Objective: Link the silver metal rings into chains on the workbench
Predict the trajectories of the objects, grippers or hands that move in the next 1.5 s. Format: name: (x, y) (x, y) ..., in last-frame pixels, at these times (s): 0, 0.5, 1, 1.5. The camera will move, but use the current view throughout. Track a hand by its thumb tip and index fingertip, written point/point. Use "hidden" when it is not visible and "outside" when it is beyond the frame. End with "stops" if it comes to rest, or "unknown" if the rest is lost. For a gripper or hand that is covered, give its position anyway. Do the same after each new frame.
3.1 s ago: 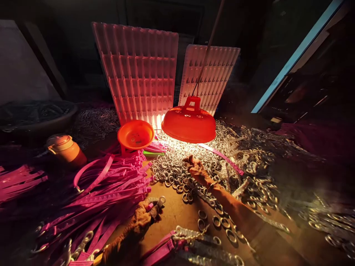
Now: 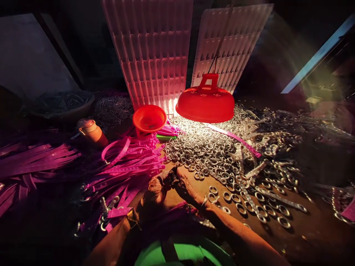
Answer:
pink strap with metal clasp: hidden hidden (167, 182) (177, 226)
right hand: (173, 175)/(174, 177) (174, 180)/(175, 179) (172, 182)/(171, 181) (186, 244)/(180, 230)

